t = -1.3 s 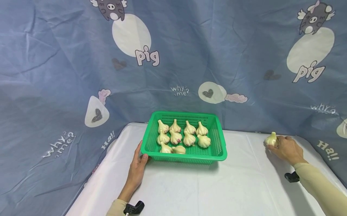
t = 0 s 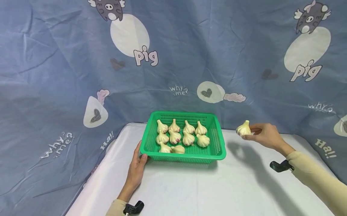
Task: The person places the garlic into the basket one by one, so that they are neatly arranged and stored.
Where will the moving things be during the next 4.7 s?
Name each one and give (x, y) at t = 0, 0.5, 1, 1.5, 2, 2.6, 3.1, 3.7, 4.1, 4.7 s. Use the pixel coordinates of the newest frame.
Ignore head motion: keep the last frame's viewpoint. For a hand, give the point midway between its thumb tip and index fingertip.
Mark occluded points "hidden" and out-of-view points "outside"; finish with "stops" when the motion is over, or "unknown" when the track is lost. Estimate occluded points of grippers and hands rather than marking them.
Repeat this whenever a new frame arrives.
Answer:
white garlic bulb: (244, 130) (227, 130) (213, 127) (199, 133) (192, 143) (191, 147) (191, 149) stops
right hand: (241, 132) (225, 133) (211, 131) (197, 134) (191, 146) (190, 149) (190, 150) (189, 146) (189, 144) (191, 150)

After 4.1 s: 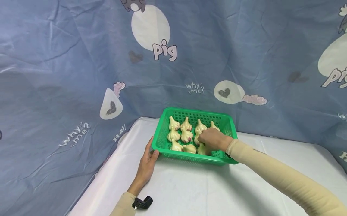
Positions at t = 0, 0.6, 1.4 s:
right hand: (202, 144) (203, 151) (219, 147)

